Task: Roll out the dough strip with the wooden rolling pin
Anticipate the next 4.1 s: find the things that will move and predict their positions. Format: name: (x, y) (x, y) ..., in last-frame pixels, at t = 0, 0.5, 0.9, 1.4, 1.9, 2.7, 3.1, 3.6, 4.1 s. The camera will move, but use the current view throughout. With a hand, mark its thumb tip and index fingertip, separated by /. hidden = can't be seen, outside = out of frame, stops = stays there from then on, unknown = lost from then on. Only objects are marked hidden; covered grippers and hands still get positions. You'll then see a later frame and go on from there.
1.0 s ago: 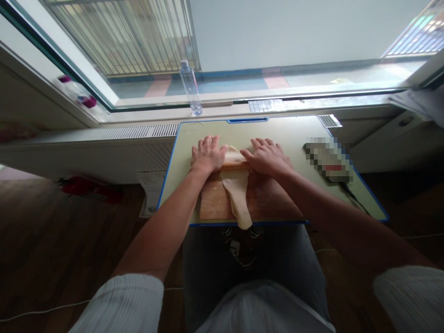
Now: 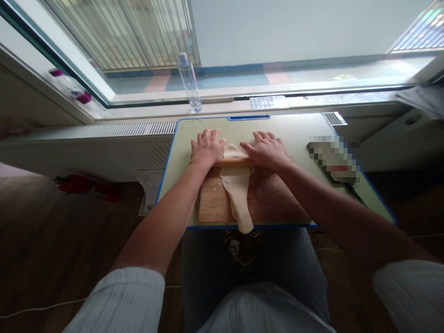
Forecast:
wooden rolling pin: (235, 163) (237, 176) (236, 173) (234, 163) (241, 179) (282, 161) (325, 154) (321, 158) (287, 161)
pale dough strip: (237, 184) (237, 187) (236, 185) (236, 183) (237, 188) (245, 156) (307, 142) (249, 190) (235, 189)
left hand: (224, 140)/(219, 132) (224, 164)/(220, 151) (224, 157)/(219, 146) (225, 141)/(219, 133) (228, 180)/(218, 164) (250, 158)/(245, 149) (302, 126)/(293, 123) (227, 196)/(223, 183) (217, 193)/(215, 184)
right hand: (242, 143)/(253, 134) (249, 168)/(258, 153) (248, 161)/(255, 152) (244, 146)/(252, 138) (257, 183)/(257, 175) (287, 179)/(287, 180) (330, 175)/(317, 185) (321, 177)/(308, 185) (293, 179)/(297, 180)

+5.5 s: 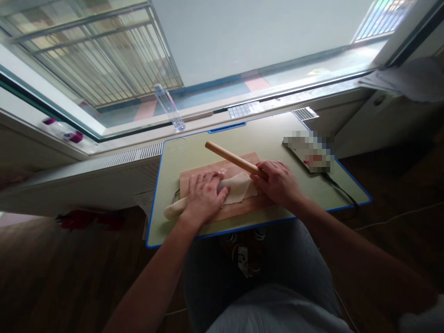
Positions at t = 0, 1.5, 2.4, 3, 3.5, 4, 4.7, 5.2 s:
wooden rolling pin: (240, 163) (244, 189) (250, 165) (242, 166) (277, 153) (267, 191) (262, 184) (265, 182)
pale dough strip: (221, 191) (219, 200) (221, 194) stops
left hand: (228, 187)/(226, 177) (238, 167)/(236, 157) (221, 170)/(225, 160) (215, 154)/(220, 142) (213, 165)/(218, 157) (227, 177)/(219, 162) stops
right hand: (255, 177)/(257, 177) (251, 202)/(252, 180) (269, 170)/(272, 164) (245, 188)/(260, 190) (236, 161)/(241, 160) (247, 186)/(247, 177) (242, 184)/(241, 175) (243, 183)/(243, 174)

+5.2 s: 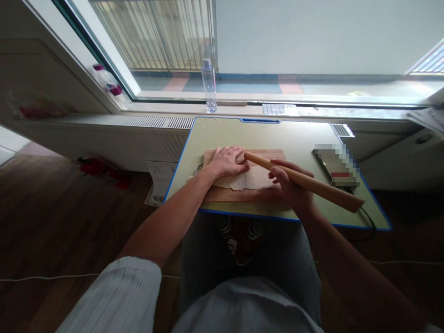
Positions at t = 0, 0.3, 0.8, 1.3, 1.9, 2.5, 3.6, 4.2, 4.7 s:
wooden rolling pin: (295, 177) (296, 176) (303, 177) (301, 178) (297, 174) (291, 168) (296, 162) (306, 162) (297, 163)
right hand: (274, 172)/(273, 165) (274, 171)/(272, 164) (275, 168)/(273, 164) (275, 169)/(273, 165) (274, 168)/(272, 163) (275, 161)/(274, 156) stops

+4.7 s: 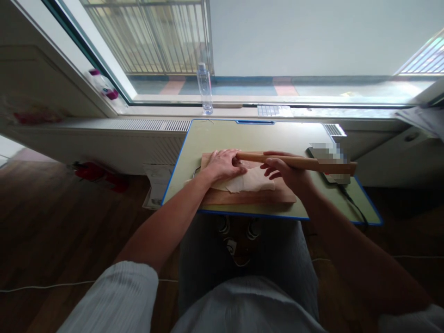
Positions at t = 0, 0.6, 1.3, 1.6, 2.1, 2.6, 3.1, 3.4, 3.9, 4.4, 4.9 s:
wooden rolling pin: (291, 162) (322, 165) (299, 131) (285, 147) (274, 150) (272, 165) (277, 167) (277, 168) (286, 163) (286, 160) (280, 159)
pale dough strip: (234, 183) (234, 183) (234, 183) (234, 183) (234, 183) (234, 179) (241, 177) (242, 175) (246, 172) (246, 174) (247, 177)
left hand: (247, 169)/(240, 152) (238, 155)/(240, 155) (232, 154)/(235, 155) (243, 157)/(243, 158) (217, 150)/(220, 147) (213, 186)/(210, 180) (228, 184)/(224, 177) (231, 181)/(226, 175) (227, 178)/(227, 170) stops
right hand: (270, 157)/(268, 154) (295, 158)/(290, 155) (279, 132)/(289, 144) (269, 145)/(280, 152) (261, 149)/(271, 154) (266, 170)/(272, 174) (268, 176)/(276, 175) (267, 179)/(278, 175) (277, 172)/(286, 176) (283, 172)/(285, 172) (279, 173)/(279, 175)

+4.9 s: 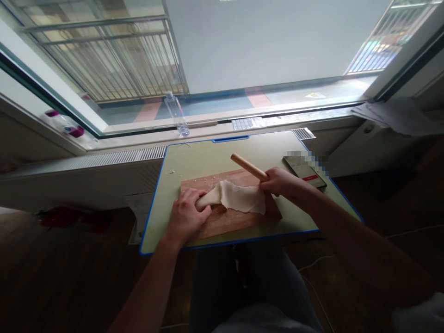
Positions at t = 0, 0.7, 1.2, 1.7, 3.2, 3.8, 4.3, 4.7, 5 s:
wooden rolling pin: (259, 174) (257, 165) (231, 144) (241, 171) (246, 163) (246, 191) (236, 176) (237, 180) (238, 185)
pale dough strip: (230, 197) (232, 192) (237, 180) (240, 188) (237, 182) stops
left hand: (207, 205)/(207, 195) (208, 204)/(209, 195) (237, 204)/(232, 192) (248, 222)/(244, 202) (249, 213)/(246, 204) (247, 220)/(242, 208) (222, 167)/(219, 170) (222, 171)/(221, 169) (225, 175)/(223, 164)
right hand: (260, 189)/(262, 189) (256, 174)/(260, 175) (233, 152)/(233, 149) (248, 179)/(245, 171) (244, 170)/(248, 166) (256, 200)/(251, 191) (242, 178)/(245, 176) (252, 169)/(255, 167) (256, 175)/(255, 168)

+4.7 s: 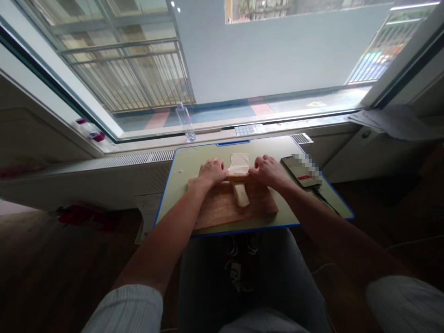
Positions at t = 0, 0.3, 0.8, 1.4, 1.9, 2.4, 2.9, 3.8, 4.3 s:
wooden rolling pin: (238, 179) (239, 183) (241, 183) (242, 185) (241, 183) (241, 187) (245, 211) (242, 191) (244, 194)
pale dough strip: (239, 179) (240, 180) (240, 182) (240, 181) (241, 185) (241, 184) (241, 196) (239, 183) (240, 184)
left hand: (225, 170)/(224, 169) (227, 174)/(226, 164) (227, 174)/(226, 167) (228, 175)/(226, 165) (229, 170)/(228, 162) (231, 178)/(226, 182) (232, 196)/(225, 202) (228, 179)/(223, 185) (227, 186)/(225, 187)
right hand: (252, 168)/(255, 167) (256, 174)/(255, 168) (256, 174)/(255, 165) (257, 177)/(259, 168) (256, 172)/(258, 163) (252, 184)/(257, 186) (255, 200)/(267, 208) (256, 180)/(260, 182) (257, 185)/(256, 175)

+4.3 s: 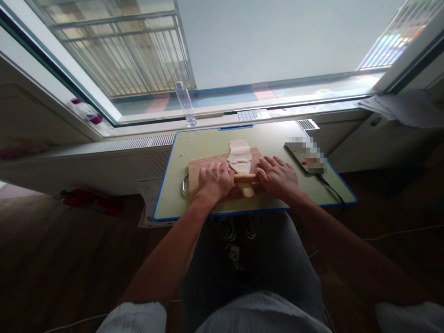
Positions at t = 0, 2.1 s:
wooden rolling pin: (245, 178) (239, 166)
left hand: (228, 168)/(226, 171) (227, 150)/(225, 145)

